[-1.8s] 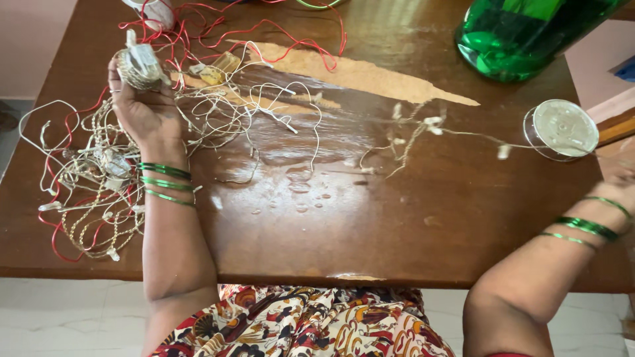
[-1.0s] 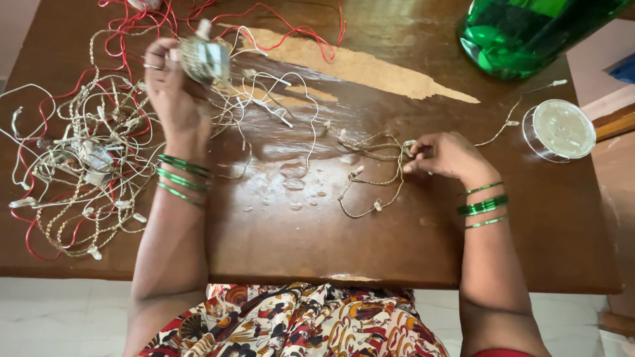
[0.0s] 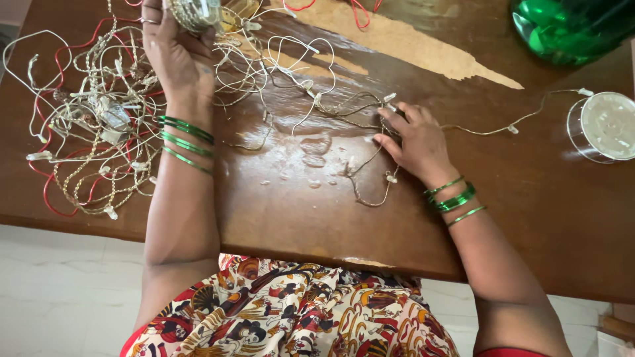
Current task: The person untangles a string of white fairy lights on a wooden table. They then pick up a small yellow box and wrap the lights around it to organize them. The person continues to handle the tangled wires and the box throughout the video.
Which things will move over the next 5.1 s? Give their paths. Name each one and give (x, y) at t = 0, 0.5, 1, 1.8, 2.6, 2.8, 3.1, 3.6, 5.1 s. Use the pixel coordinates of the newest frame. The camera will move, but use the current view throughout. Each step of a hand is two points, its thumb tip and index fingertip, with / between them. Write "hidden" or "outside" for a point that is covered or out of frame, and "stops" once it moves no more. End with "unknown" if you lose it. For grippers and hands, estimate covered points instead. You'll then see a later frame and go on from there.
small clear box wrapped in wire: (196, 12) (186, 5) (181, 2) (213, 10) (185, 4) outside (157, 2) (220, 14) hidden
string of white fairy lights: (385, 134) (453, 109) (517, 91) (439, 135) (498, 103) (522, 90) (541, 89) (470, 102) (506, 148)
left hand: (166, 0)/outside outside outside (187, 6)/outside (163, 3)/outside (143, 5)/outside (137, 8)/outside (200, 11)/outside (72, 42)/(83, 26)
right hand: (379, 137)/(383, 110) (468, 91)/(472, 92) (600, 87)/(613, 85) (465, 145)/(483, 89) (541, 85)/(540, 83) (602, 86)/(615, 78) outside (500, 95)/(507, 68) outside

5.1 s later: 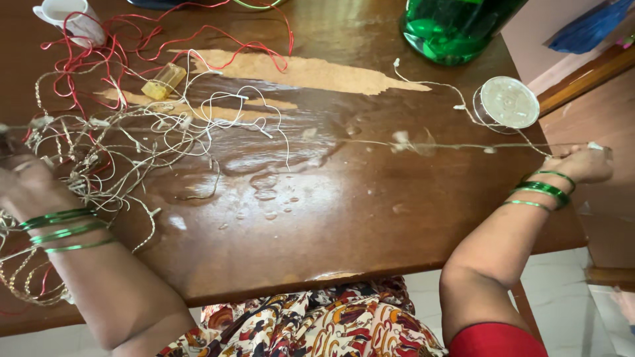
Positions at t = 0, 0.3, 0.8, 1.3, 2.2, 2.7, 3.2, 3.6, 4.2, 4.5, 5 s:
small clear box wrapped in wire: hidden hidden hidden (234, 86) (300, 131) (312, 137) (309, 155) (328, 178) (310, 134) (305, 127) (274, 107)
string of white fairy lights: (437, 146) (435, 160) (441, 166) (431, 157) (442, 154) (446, 151) (450, 149) (446, 150) (451, 156) (437, 161) (421, 159)
left hand: outside/(6, 124) outside (1, 138)/(3, 127) (204, 86)/(199, 72) (304, 134)/(303, 119) (309, 143)/(303, 124) (304, 159)/(308, 144) (310, 178)/(318, 157) (290, 138)/(287, 123) (283, 134)/(279, 120) (255, 119)/(247, 107)
right hand: (597, 146)/(597, 148) (608, 159)/(596, 150) (618, 148)/(606, 144) (582, 75)/(584, 55) (302, 168)/(297, 165) (325, 160)/(323, 157) (320, 154)/(323, 146) (330, 151)/(329, 145) (333, 152)/(324, 150) (320, 147)/(315, 158) (298, 165)/(298, 170)

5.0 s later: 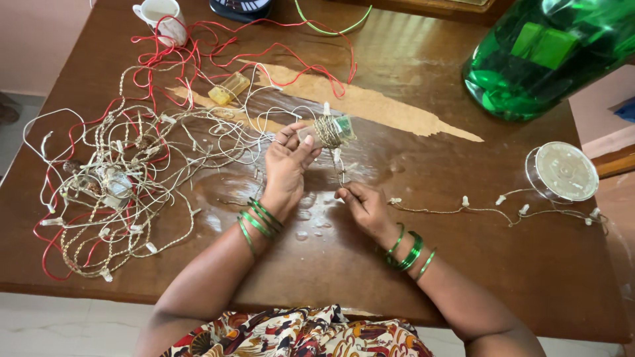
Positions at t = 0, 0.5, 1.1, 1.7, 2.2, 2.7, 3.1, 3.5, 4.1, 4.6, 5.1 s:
small clear box wrapped in wire: (328, 130) (339, 144) (359, 185) (338, 139) (343, 149) (350, 193) (351, 204) (338, 134) (340, 146) (359, 187) (356, 161)
string of white fairy lights: (466, 206) (470, 204) (497, 200) (484, 220) (489, 227) (498, 215) (488, 222) (483, 210) (473, 181) (481, 188) (445, 179)
left hand: (308, 139)/(302, 125) (329, 154)/(324, 142) (347, 189)/(352, 170) (325, 150)/(318, 130) (330, 156)/(331, 136) (335, 187)/(345, 171) (333, 194)/(348, 179) (318, 140)/(320, 124) (324, 151)/(328, 134) (341, 179)/(349, 163) (335, 164)/(339, 147)
right hand: (342, 191)/(339, 194) (349, 191)/(351, 194) (382, 168)/(386, 164) (344, 194)/(350, 192) (355, 194)/(359, 186) (373, 180)/(376, 166) (370, 177)/(363, 176) (352, 183)/(348, 179) (361, 184)/(372, 186) (381, 168)/(380, 162) (359, 180)/(355, 177)

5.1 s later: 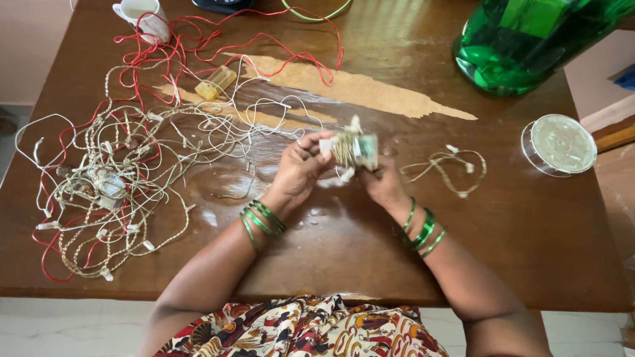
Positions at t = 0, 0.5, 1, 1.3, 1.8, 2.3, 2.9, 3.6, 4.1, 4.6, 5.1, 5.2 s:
small clear box wrapped in wire: (349, 150) (347, 149) (344, 159) (345, 200) (351, 176) (348, 176) (345, 189) (341, 182) (345, 186) (358, 190) (345, 172) (339, 168)
string of white fairy lights: (442, 164) (421, 153) (373, 199) (369, 207) (375, 196) (411, 175) (388, 192) (373, 183) (406, 219) (412, 216) (411, 208) (411, 211)
left hand: (328, 154)/(331, 137) (335, 153)/(334, 138) (328, 162)/(334, 139) (333, 195)/(347, 176) (332, 150)/(345, 146) (359, 186)/(353, 157) (350, 202)/(355, 179) (352, 196)/(353, 171) (352, 200)/(360, 181) (352, 212)/(366, 203) (337, 190)/(358, 176) (337, 182)/(352, 168)
right hand: (355, 169)/(351, 167) (351, 182)/(347, 173) (378, 171)/(371, 167) (372, 180)/(364, 173) (360, 172)/(356, 157) (361, 171)/(361, 163) (376, 176)/(368, 175) (371, 173)/(370, 163) (368, 161)/(372, 161) (375, 179)/(384, 185) (366, 200)/(369, 206) (363, 201)/(367, 208)

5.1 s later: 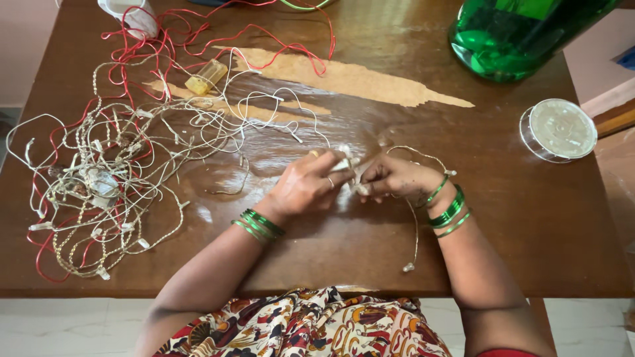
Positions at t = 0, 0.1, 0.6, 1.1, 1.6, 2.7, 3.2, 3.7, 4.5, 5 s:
small clear box wrapped in wire: (341, 169) (334, 164) (329, 167) (333, 162) (303, 135) (264, 123) (275, 132) (305, 153) (304, 139) (304, 138)
string of white fairy lights: (409, 203) (408, 206) (396, 181) (395, 172) (370, 189) (390, 143) (356, 163) (361, 160) (395, 123) (395, 125)
left hand: (333, 187)/(354, 172) (333, 178)/(348, 164) (343, 178)/(344, 154) (336, 164)/(337, 142) (298, 131)/(292, 115) (245, 104)/(249, 99) (261, 111)/(266, 105) (298, 134)/(299, 130) (305, 154)/(305, 148) (308, 155)/(309, 141)
right hand: (363, 195)/(366, 202) (360, 197)/(364, 204) (382, 146)/(378, 155) (376, 142)/(375, 153) (344, 173)/(342, 181) (396, 145)/(401, 135) (374, 155)/(379, 154) (375, 153)/(387, 152) (438, 116)/(444, 120) (434, 122)/(434, 123)

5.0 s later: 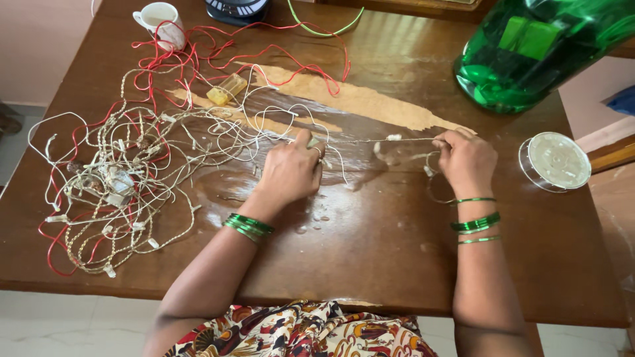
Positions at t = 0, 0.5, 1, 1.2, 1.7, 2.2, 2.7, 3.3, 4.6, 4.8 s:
small clear box wrapped in wire: (316, 149) (320, 174) (323, 151) (330, 166) (344, 163) (352, 155) (355, 151) (349, 140) (343, 141) (344, 146)
string of white fairy lights: (402, 141) (401, 162) (385, 178) (384, 171) (381, 169) (382, 157) (377, 161) (366, 183) (365, 207) (373, 203)
left hand: (318, 165)/(320, 152) (332, 173)/(329, 162) (308, 137)/(315, 135) (313, 142)/(318, 148) (346, 164)/(338, 136) (351, 170)/(339, 140) (349, 165)/(343, 137) (342, 155)/(348, 138) (341, 159)/(340, 141) (334, 157)/(345, 142)
right hand: (439, 139)/(439, 141) (432, 148)/(431, 140) (333, 199)/(326, 189) (331, 210)/(330, 204) (345, 196)/(344, 198) (363, 182)/(369, 184) (368, 185)/(365, 181) (375, 177)/(373, 171) (353, 188)/(349, 178) (368, 184)/(365, 177)

